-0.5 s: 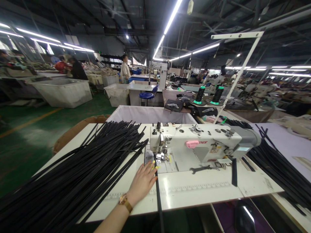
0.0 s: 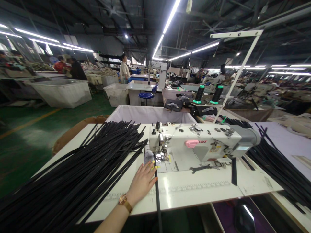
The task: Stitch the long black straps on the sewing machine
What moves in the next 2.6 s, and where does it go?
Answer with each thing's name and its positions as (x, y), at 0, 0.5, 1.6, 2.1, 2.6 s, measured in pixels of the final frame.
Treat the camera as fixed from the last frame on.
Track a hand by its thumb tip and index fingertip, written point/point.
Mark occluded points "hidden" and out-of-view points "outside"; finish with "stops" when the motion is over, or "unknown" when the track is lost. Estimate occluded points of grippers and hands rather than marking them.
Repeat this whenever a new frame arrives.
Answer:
long black strap: (157, 191) (157, 190) (155, 160) (155, 157) hidden

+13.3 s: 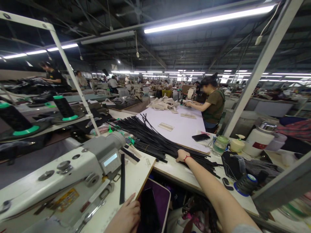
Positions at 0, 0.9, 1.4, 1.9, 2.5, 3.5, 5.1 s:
bunch of black straps: (170, 150) (171, 150) (170, 150) (172, 145) (155, 167) (91, 214) (82, 219)
left hand: (139, 219)/(140, 226) (141, 220)/(139, 226) (141, 220)/(139, 226) (140, 220)/(139, 226) (138, 211)/(140, 194) outside unknown
right hand: (176, 159)/(178, 156) (177, 157)/(179, 154) (176, 159)/(177, 158) (175, 145)/(176, 147) (148, 160)/(152, 165) (92, 202)/(99, 194) outside

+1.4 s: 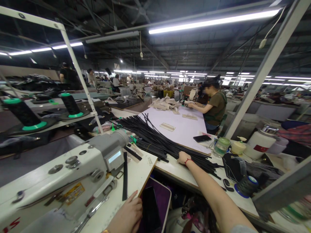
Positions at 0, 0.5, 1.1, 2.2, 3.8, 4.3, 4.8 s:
bunch of black straps: (172, 150) (174, 146) (157, 166) (97, 209) (88, 213) stops
left hand: (143, 217)/(142, 223) (143, 217)/(142, 223) (142, 207)/(144, 192) outside unknown
right hand: (178, 160)/(179, 158) (177, 145)/(179, 147) (152, 159)/(155, 164) (98, 197)/(104, 190) outside outside outside

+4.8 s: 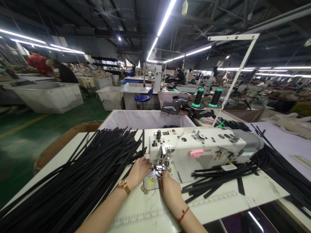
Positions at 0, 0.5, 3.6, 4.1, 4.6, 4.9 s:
pink thread snips: (160, 176) (160, 175) hidden hidden (167, 208) outside

